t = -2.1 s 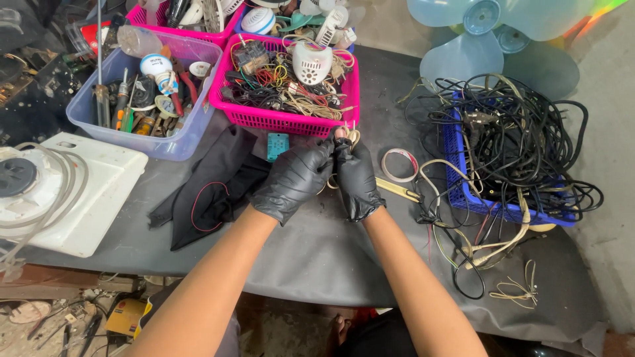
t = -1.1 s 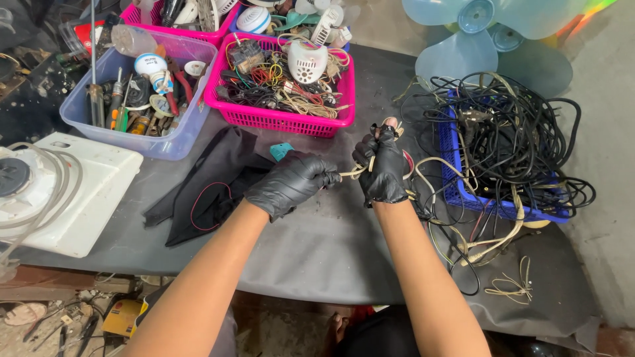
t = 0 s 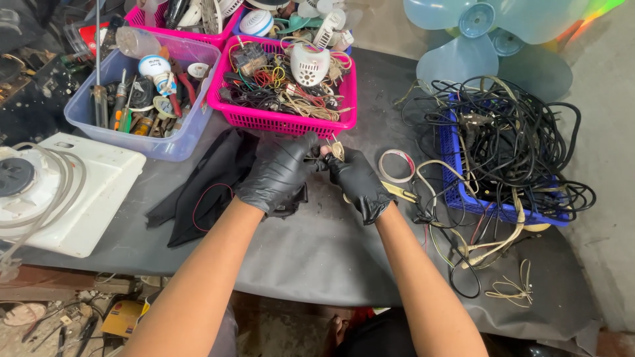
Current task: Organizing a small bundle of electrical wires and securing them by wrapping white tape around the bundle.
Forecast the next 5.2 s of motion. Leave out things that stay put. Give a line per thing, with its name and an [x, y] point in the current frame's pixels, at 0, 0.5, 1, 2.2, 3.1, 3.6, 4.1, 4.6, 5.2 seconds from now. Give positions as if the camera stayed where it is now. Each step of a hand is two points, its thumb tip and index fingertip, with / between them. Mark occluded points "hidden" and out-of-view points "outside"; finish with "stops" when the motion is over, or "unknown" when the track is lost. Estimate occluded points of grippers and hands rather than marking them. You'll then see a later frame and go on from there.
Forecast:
beige power cord with plug: [336, 152] [335, 152] [337, 154] [351, 154] [345, 155] [344, 159] [343, 161] [346, 146] [332, 150]
small teal plastic piece: hidden hidden hidden [329, 172] [336, 159] [333, 156] [326, 157] [310, 149] [304, 155]
left hand: [323, 163]/[325, 133] [329, 159]/[330, 130] [321, 163]/[325, 140] [340, 165]/[343, 141] [352, 171]/[329, 124] [352, 186]/[339, 119] [351, 193]/[342, 116] [302, 165]/[323, 134] [287, 170]/[309, 144]
right hand: [323, 151]/[320, 157] [316, 154]/[315, 158] [318, 149]/[324, 166] [360, 114]/[348, 127] [330, 114]/[326, 122] [339, 125]/[328, 131] [336, 124]/[332, 134] [333, 146]/[335, 155] [332, 152]/[335, 161]

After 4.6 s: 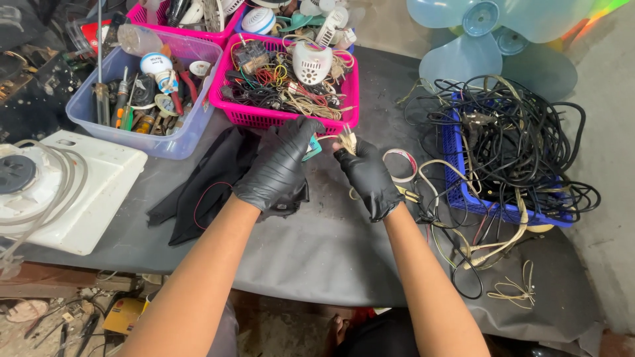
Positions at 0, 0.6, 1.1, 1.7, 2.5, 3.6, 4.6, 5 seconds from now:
beige power cord with plug: [347, 145] [333, 149] [335, 154] [336, 159] [350, 168] [332, 149] [327, 134] [320, 128]
roll of white tape: [400, 166] [400, 166] [400, 166] [400, 166] [400, 166] [370, 146] [366, 147] [350, 149]
small teal plastic piece: [312, 149] [306, 155] [275, 159] stops
left hand: [303, 164]/[325, 133] [288, 170]/[310, 143] [326, 169]/[333, 150] [311, 161]/[319, 151] [333, 171]/[338, 159] [323, 161]/[314, 150] [319, 147]/[310, 135] [317, 140]/[307, 133]
right hand: [334, 145]/[337, 154] [333, 152]/[336, 160] [338, 151]/[342, 178] [340, 176]/[340, 149] [343, 175]/[344, 157] [371, 154]/[371, 143] [370, 154]/[371, 146] [360, 159]/[362, 148]

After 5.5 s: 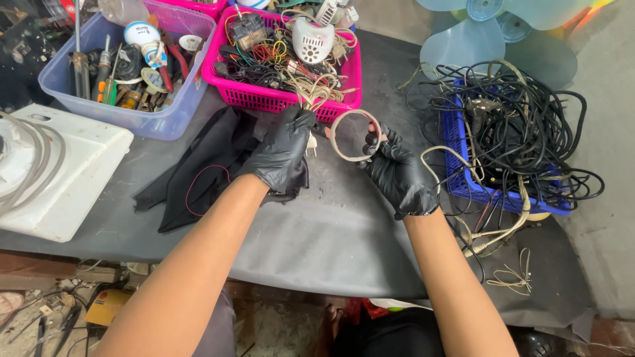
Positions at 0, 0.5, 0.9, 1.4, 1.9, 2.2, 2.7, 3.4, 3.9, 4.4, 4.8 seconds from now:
beige power cord with plug: [311, 103] [311, 103] [310, 102] [307, 102] [306, 98] [305, 97] [312, 102] [327, 115] [336, 124] [333, 122] [320, 107]
roll of white tape: [355, 135] [343, 141] [340, 139] [334, 140] [332, 150] [336, 147] [341, 147] [337, 159] [337, 164] [337, 162] [350, 146]
left hand: [316, 118]/[313, 118] [322, 124]/[323, 133] [324, 117]/[328, 127] [318, 121]/[321, 126] [313, 116]/[320, 130] [313, 111]/[312, 119] [346, 107]/[335, 111] [353, 131]/[348, 130] [354, 134]/[351, 129] [356, 132]/[354, 126] [349, 120]/[346, 118]
right hand: [380, 138]/[370, 126] [361, 144]/[354, 138] [360, 143]/[355, 139] [359, 135]/[354, 127] [342, 156]/[354, 141] [346, 152]/[357, 138] [351, 149]/[359, 137] [356, 141]/[360, 132] [346, 150]/[349, 143] [354, 146]/[352, 137] [354, 150]/[357, 138]

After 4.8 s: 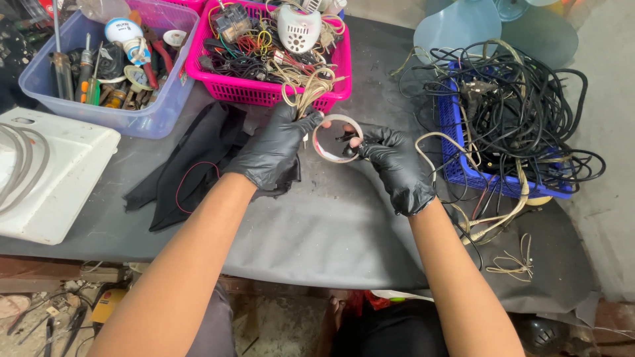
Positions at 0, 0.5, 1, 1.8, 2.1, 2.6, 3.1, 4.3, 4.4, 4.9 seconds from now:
beige power cord with plug: [306, 98] [308, 106] [309, 102] [310, 104] [308, 106] [328, 120] [309, 107] [336, 128] [326, 122] [332, 124]
left hand: [336, 110]/[334, 108] [338, 122]/[333, 106] [339, 121]/[332, 108] [346, 117]/[339, 104] [339, 124]/[333, 108] [363, 139]/[354, 116] [329, 124]/[329, 105] [339, 139]/[337, 124] [339, 133]/[335, 119] [345, 131]/[340, 119]

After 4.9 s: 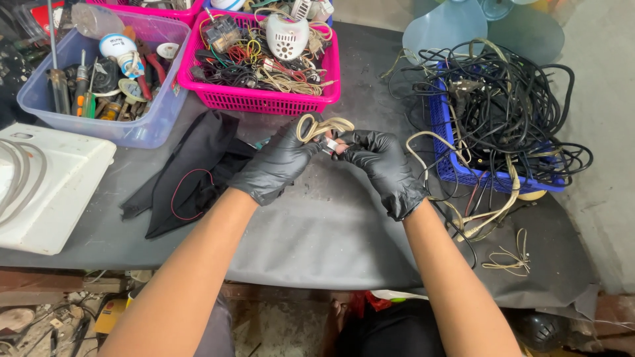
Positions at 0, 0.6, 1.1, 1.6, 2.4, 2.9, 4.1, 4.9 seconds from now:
beige power cord with plug: [320, 128] [298, 114] [301, 117] [289, 105] [310, 115] [319, 124] [330, 145] [332, 147]
roll of white tape: [331, 146] [326, 140] [325, 143] [323, 136] [330, 133] [337, 143] [329, 158] [328, 161]
left hand: [333, 134]/[328, 123] [329, 129]/[320, 111] [334, 126]/[323, 110] [312, 123]/[310, 108] [325, 122]/[316, 105] [324, 138]/[317, 117] [318, 155]/[335, 141] [316, 153]/[333, 138]
right hand: [327, 148]/[331, 137] [328, 147]/[330, 135] [334, 146]/[333, 142] [331, 146]/[329, 136] [329, 139]/[327, 135] [348, 127]/[352, 121] [331, 150]/[332, 145] [327, 152]/[329, 151]

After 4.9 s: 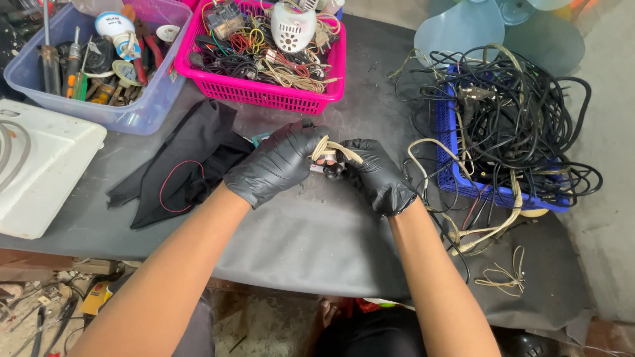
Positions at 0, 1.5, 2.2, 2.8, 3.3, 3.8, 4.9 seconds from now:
beige power cord with plug: [330, 148] [325, 137] [322, 131] [320, 128] [320, 130] [319, 128] [315, 128]
left hand: [313, 153]/[332, 139] [311, 149]/[331, 132] [318, 141]/[323, 135] [317, 142]/[317, 142] [323, 143]/[320, 141] [329, 142]/[319, 144] [328, 142]/[323, 146]
right hand: [326, 153]/[328, 152] [323, 148]/[323, 146] [326, 140]/[325, 134] [331, 150]/[328, 148] [333, 155]/[329, 153] [333, 153]/[331, 151] [331, 158]/[328, 160]

